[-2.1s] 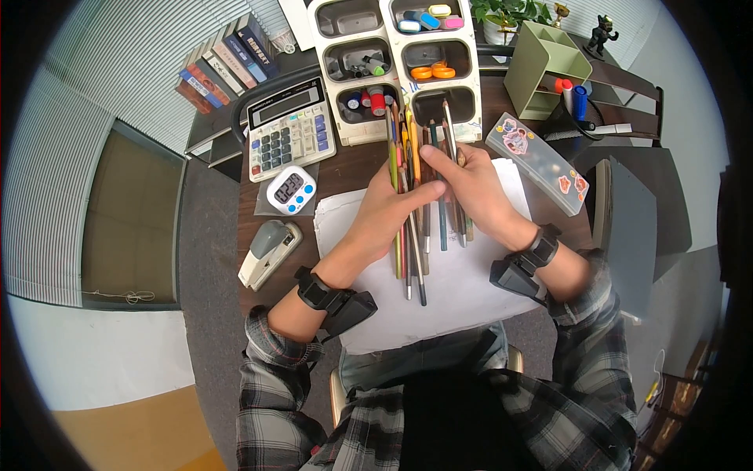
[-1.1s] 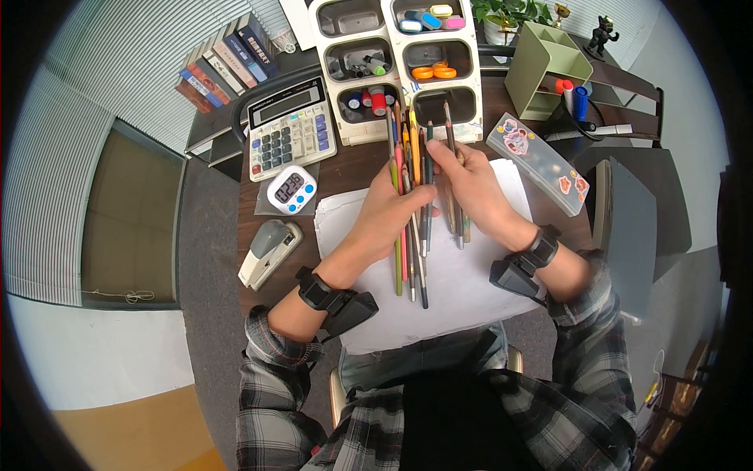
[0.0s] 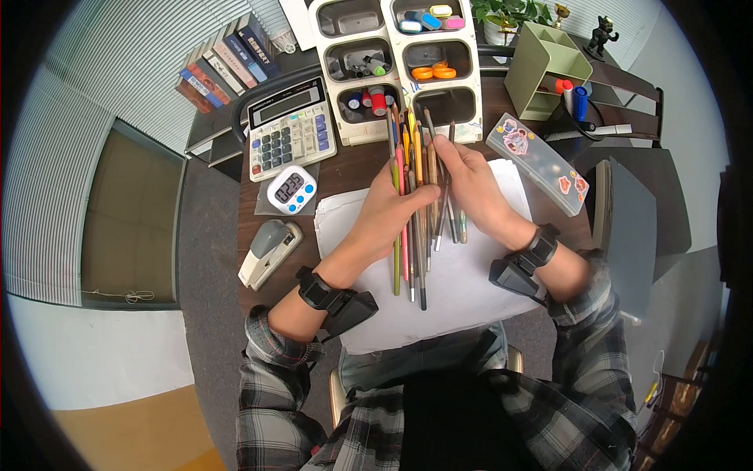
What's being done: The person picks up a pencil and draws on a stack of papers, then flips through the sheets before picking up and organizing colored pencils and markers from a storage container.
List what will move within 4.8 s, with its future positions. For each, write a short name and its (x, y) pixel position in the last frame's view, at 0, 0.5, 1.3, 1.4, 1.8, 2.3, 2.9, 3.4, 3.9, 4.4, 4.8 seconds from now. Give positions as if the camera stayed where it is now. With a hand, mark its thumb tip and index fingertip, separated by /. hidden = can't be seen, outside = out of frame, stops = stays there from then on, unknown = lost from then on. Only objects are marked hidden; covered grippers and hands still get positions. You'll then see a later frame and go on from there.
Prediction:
bunch of colored pencils: (416, 190) (416, 191) (417, 190) (418, 191) (417, 192) (418, 192) (406, 193) (394, 188) (377, 182) (353, 173) (335, 164)
tan wooden pencil: hidden hidden hidden hidden hidden hidden hidden (412, 264) (413, 264) (420, 258) (425, 247)
left hand: (437, 190)/(429, 164) (444, 196)/(430, 169) (443, 192)/(429, 164) (445, 194)/(429, 166) (442, 197)/(429, 165) (446, 196)/(429, 165) (434, 193)/(424, 161) (418, 176)/(412, 166) (398, 160)/(389, 157) (365, 140)/(356, 142) (346, 133)/(335, 131)
right hand: (440, 138)/(425, 161) (436, 144)/(428, 168) (436, 143)/(428, 166) (437, 143)/(430, 166) (436, 142)/(424, 163) (434, 143)/(429, 161) (425, 146)/(423, 172) (430, 144)/(424, 196) (397, 263)/(430, 264) (399, 253)/(424, 255) (404, 242)/(426, 244)

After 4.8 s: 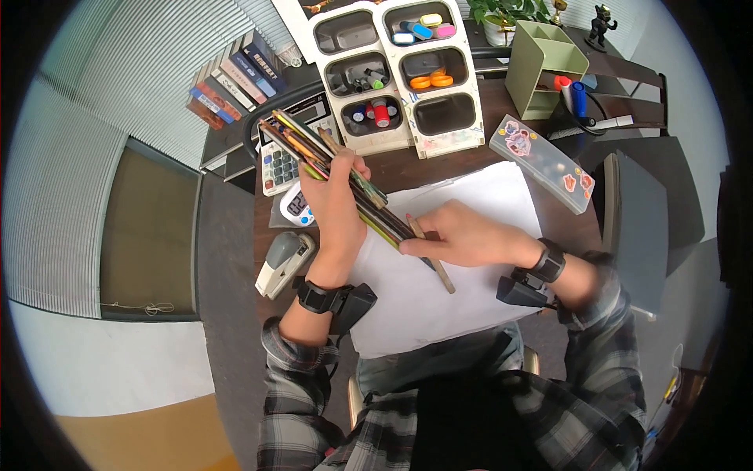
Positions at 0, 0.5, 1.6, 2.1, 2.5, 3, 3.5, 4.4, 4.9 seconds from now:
bunch of colored pencils: (340, 178) (333, 175) (301, 179) (341, 174) (360, 167) (366, 168) (360, 172) (375, 185) (351, 174)
tan wooden pencil: (431, 253) (434, 241) (426, 241) (423, 246) (424, 242) (428, 232) stops
left hand: (349, 148)/(338, 146) (335, 146)/(331, 150) (314, 145)/(303, 154) (377, 159)/(359, 149) (397, 160)/(388, 161) (406, 166)/(399, 169) (405, 166)/(399, 159) (418, 176)/(409, 172) (393, 163)/(385, 164)
right hand: (410, 249)/(433, 249) (407, 231)/(421, 240) (411, 209)/(400, 227) (410, 218)/(387, 233) (413, 224)/(389, 229) (413, 215)/(390, 209) (417, 222)/(392, 209) (423, 226)/(398, 209) (419, 222)/(399, 212)

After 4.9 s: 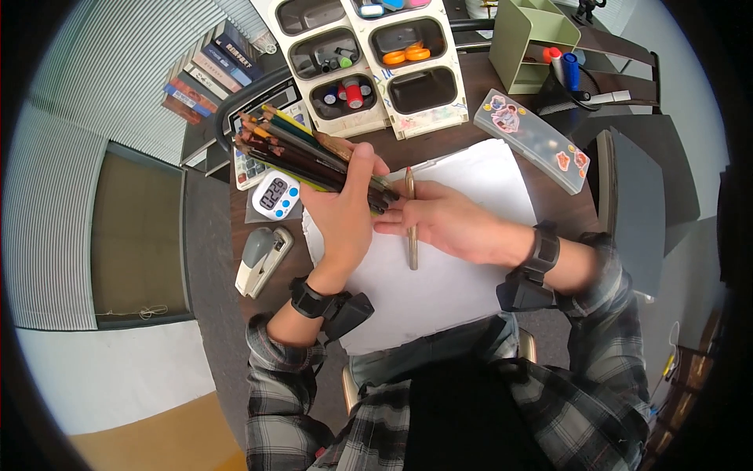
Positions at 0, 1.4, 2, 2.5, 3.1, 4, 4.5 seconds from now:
bunch of colored pencils: (319, 162) (392, 161) (347, 156) (358, 157) (395, 158) (347, 149) (350, 162)
tan wooden pencil: (412, 218) (415, 178) hidden hidden hidden hidden hidden
left hand: (364, 147)/(356, 148) (421, 178)/(417, 164) (391, 153)/(385, 149) (398, 158)/(392, 147) (427, 182)/(409, 162) (380, 147)/(382, 152) (360, 139)/(367, 153)
right hand: (398, 210)/(376, 199) (416, 143)/(396, 138) (413, 145)/(394, 143) (419, 139)/(399, 144) (382, 206)/(385, 148) (379, 216)/(380, 139) (382, 236)/(377, 138)

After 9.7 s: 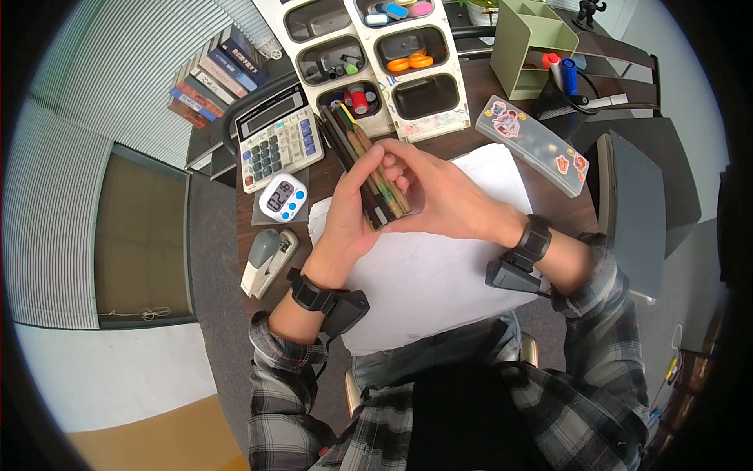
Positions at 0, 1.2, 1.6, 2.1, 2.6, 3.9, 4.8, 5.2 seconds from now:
left hand: (375, 147)/(388, 157) (377, 146)/(384, 162) (380, 148)/(386, 163) (386, 153)/(392, 165) (385, 150)/(390, 159) (381, 150)/(388, 160) (386, 154)/(388, 153) (408, 167)/(409, 155)
right hand: (394, 228)/(384, 146) (397, 227)/(384, 148) (396, 233)/(384, 147) (396, 232)/(387, 147) (391, 233)/(385, 149) (395, 236)/(385, 150) (388, 209)/(384, 147) (398, 166)/(399, 150)

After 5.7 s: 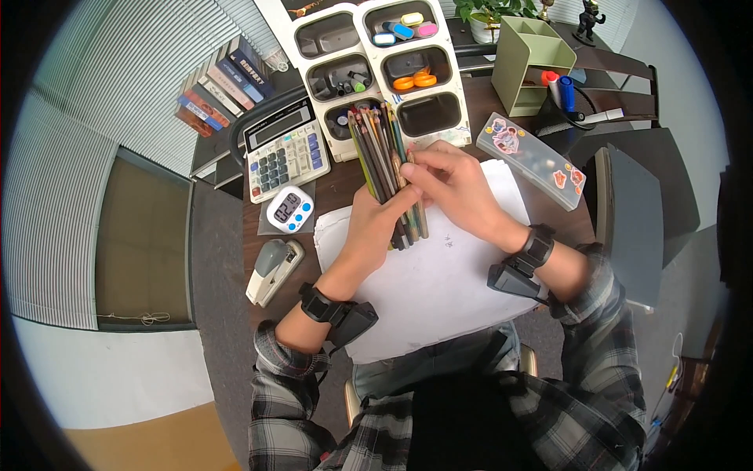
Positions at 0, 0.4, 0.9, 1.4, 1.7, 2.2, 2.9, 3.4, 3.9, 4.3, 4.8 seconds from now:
bunch of colored pencils: (391, 175) (394, 177) (402, 178) (403, 179) (402, 178) (403, 181) (401, 183) (395, 183) (396, 186) stops
left hand: (416, 187)/(418, 176) (417, 190)/(419, 178) (420, 194)/(424, 187) (417, 194)/(417, 176) (416, 190)/(412, 165) (420, 190)/(416, 171) (423, 196)/(414, 168) (419, 190)/(409, 166) (424, 200)/(416, 175) (424, 202)/(417, 179) (423, 208)/(415, 170)
right hand: (405, 171)/(405, 166) (407, 166)/(413, 178) (409, 168)/(409, 184) (412, 161)/(411, 178) (418, 157)/(412, 163) (414, 163)/(418, 183) (413, 173)/(420, 177) (424, 155)/(426, 160) (406, 176)/(421, 173) (407, 182)/(415, 173) (407, 190)/(412, 182)

